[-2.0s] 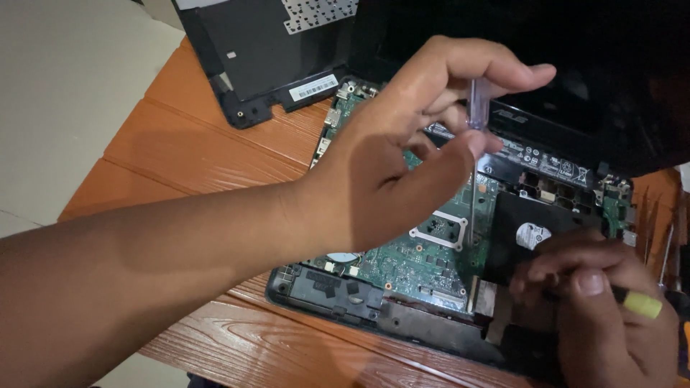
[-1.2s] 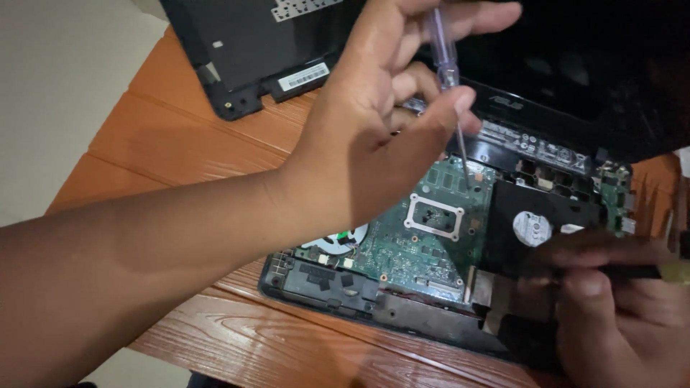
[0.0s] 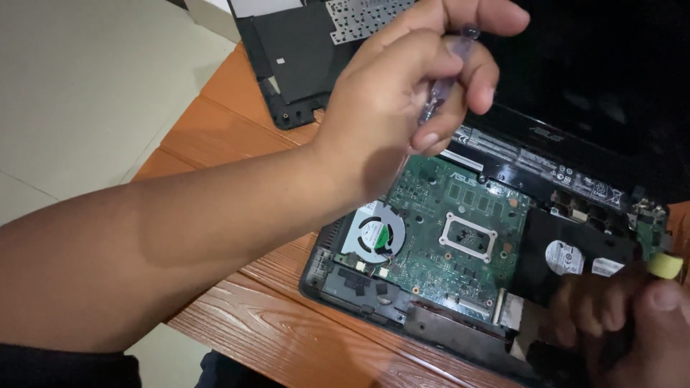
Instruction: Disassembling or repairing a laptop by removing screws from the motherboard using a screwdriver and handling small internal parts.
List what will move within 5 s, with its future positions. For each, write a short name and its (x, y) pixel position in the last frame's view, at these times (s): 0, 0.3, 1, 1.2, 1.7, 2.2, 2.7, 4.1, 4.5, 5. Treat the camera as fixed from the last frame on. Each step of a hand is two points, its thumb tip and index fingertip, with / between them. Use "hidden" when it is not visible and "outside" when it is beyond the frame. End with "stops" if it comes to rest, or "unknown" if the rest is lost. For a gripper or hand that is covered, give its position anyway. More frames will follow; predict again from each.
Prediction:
screwdriver with clear purple handle: (433, 102) (438, 97) (441, 85) (441, 84) (442, 87) (451, 98) (465, 147) (445, 120) stops
left hand: (455, 51)/(515, 29) (450, 62)/(484, 84) (448, 68)/(442, 112) (447, 65)/(441, 110) (449, 70)/(441, 113) (462, 82)/(451, 121) (498, 104)/(474, 154) (437, 58)/(448, 84) stops
right hand: (660, 286)/(607, 324) (657, 286)/(606, 324) (660, 285)/(607, 325) (661, 288)/(608, 327) (662, 288)/(607, 326) (660, 288)/(609, 329) (659, 294)/(609, 328) (615, 274)/(603, 271) (620, 272)/(600, 266) (628, 267)/(608, 243)

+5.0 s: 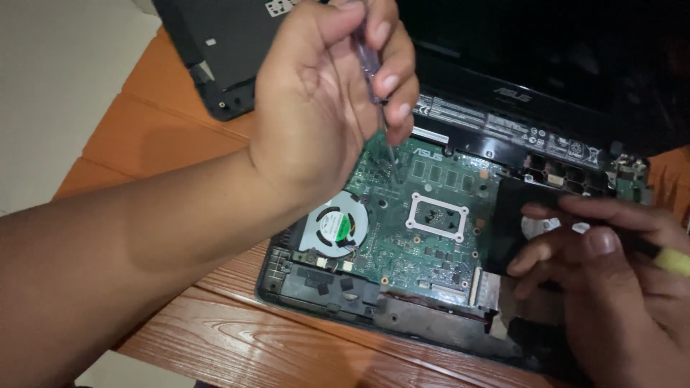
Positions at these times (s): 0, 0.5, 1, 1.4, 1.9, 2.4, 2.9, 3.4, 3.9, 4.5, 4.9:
screwdriver with clear purple handle: (375, 91) (358, 77) (363, 88) (369, 93) (367, 99) (367, 102) (380, 102) (388, 98) (378, 98) stops
black pry tool with yellow end: (609, 230) (585, 222) (577, 218) (575, 212) (580, 231) (585, 232) (590, 259) (590, 267) (596, 261) (587, 252) (592, 257)
left hand: (351, 13)/(375, 46) (359, 21)/(376, 64) (393, 30)/(388, 79) (402, 41)/(393, 87) (393, 44)/(390, 101) (389, 28)/(396, 111) (410, 31)/(402, 111) (409, 34)/(403, 109) (408, 23)/(398, 110) stops
right hand: (599, 233)/(579, 208) (598, 228)/(566, 203) (596, 235)/(570, 203) (601, 239)/(573, 209) (597, 242)/(567, 218) (599, 245)/(570, 222) (596, 244)/(551, 265) (571, 254)/(537, 243) (578, 247)/(554, 237) (562, 252)/(562, 234) (604, 252)/(569, 246)

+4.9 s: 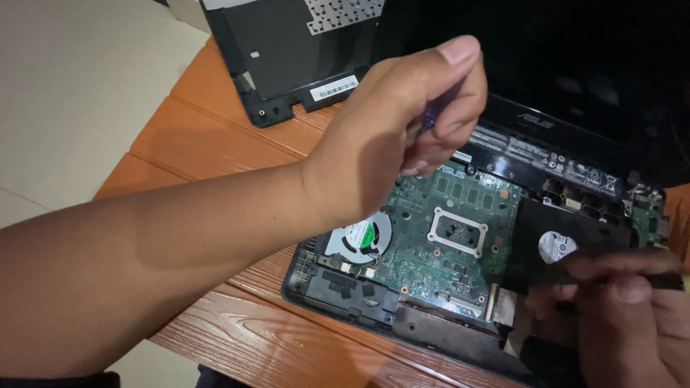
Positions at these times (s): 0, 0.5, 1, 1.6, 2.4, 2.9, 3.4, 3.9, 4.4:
screwdriver with clear purple handle: (429, 119) (436, 117) (437, 119) (441, 113) (568, 216) (559, 213) (552, 202) (546, 184) (544, 201)
black pry tool with yellow end: (609, 280) (610, 276) (602, 274) (607, 271) (600, 263) stops
left hand: (467, 52)/(444, 131) (470, 56)/(450, 129) (465, 58)/(447, 131) (462, 78)/(471, 111) (561, 244)/(603, 201) (554, 242)/(597, 199) (549, 230)/(591, 178) (547, 220)/(601, 169) (553, 207)/(600, 156)
right hand: (621, 276)/(585, 268) (624, 265)/(593, 264) (606, 268)/(582, 268) (588, 270)/(576, 259) (616, 270)/(604, 252) (617, 268)/(604, 254) (611, 267)/(598, 254) (615, 271)/(603, 257) (622, 276)/(603, 255)

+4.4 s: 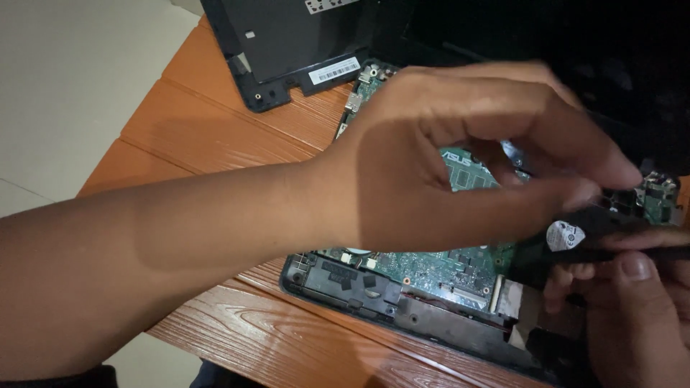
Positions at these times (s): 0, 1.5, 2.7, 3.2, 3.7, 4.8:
screwdriver with clear purple handle: (561, 185) hidden (569, 263) (603, 231) hidden hidden
black pry tool with yellow end: (615, 255) (594, 260) hidden (671, 256) (669, 254) (685, 247)
left hand: (570, 191)/(625, 136) (580, 196)/(625, 153) (571, 159)/(607, 124) (590, 223)/(630, 196) (602, 240)/(637, 221) (681, 350)/(682, 319)
right hand: (635, 265)/(615, 244) (628, 259)/(632, 241) (633, 263)/(614, 239) (650, 257)/(608, 237) (636, 255)/(610, 247) (669, 246)/(640, 238)

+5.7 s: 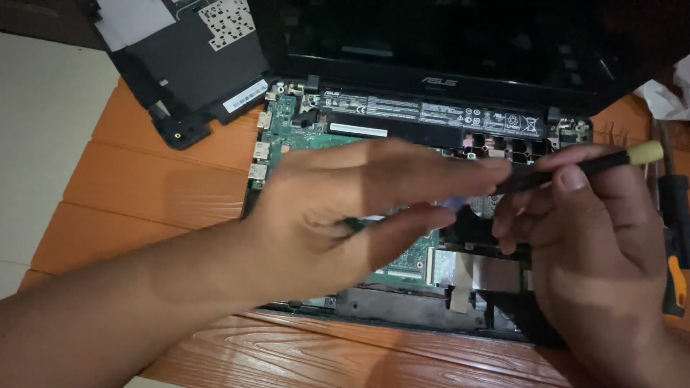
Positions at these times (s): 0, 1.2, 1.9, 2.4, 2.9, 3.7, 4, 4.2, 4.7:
screwdriver with clear purple handle: (451, 205) (345, 135) (337, 121) stops
black pry tool with yellow end: (566, 170) (560, 177) (548, 214) (544, 200) (538, 199) stops
left hand: (455, 224)/(476, 169) (364, 83)/(356, 49) (327, 48)/(343, 25) (327, 50)/(344, 24) (328, 53)/(343, 29) (329, 47)/(342, 28) stops
right hand: (568, 172)/(547, 167) (546, 176)/(533, 174) (516, 213)/(497, 217) (517, 189)/(504, 205) (508, 192)/(498, 204) (506, 189)/(486, 190) (503, 191)/(484, 188) (502, 190)/(486, 183) (507, 187)/(488, 181)

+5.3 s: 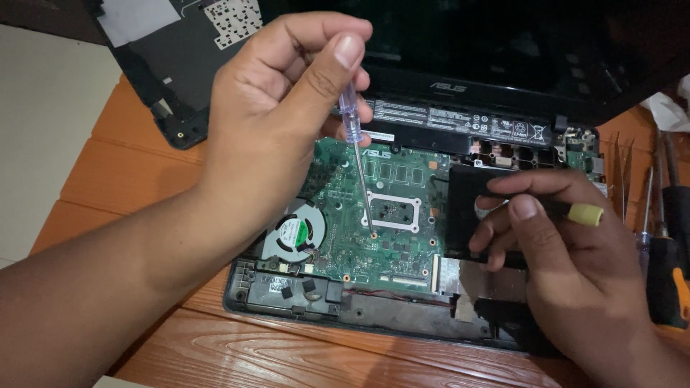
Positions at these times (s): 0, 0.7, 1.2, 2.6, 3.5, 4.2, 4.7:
screwdriver with clear purple handle: (351, 126) (358, 122) (366, 110) (351, 53) stops
black pry tool with yellow end: (546, 207) (542, 204) (540, 205) (547, 206) (546, 206) (528, 209) (525, 209)
left hand: (350, 50)/(365, 33) (358, 58)/(362, 32) (370, 68)/(356, 41) (372, 65)/(377, 28) (376, 67)/(378, 33) stops
right hand: (516, 195)/(497, 192) (513, 197)/(495, 191) (516, 198)/(498, 192) (518, 197)/(500, 191) (517, 198)/(499, 192) (506, 203)/(480, 189) (504, 204)/(479, 192)

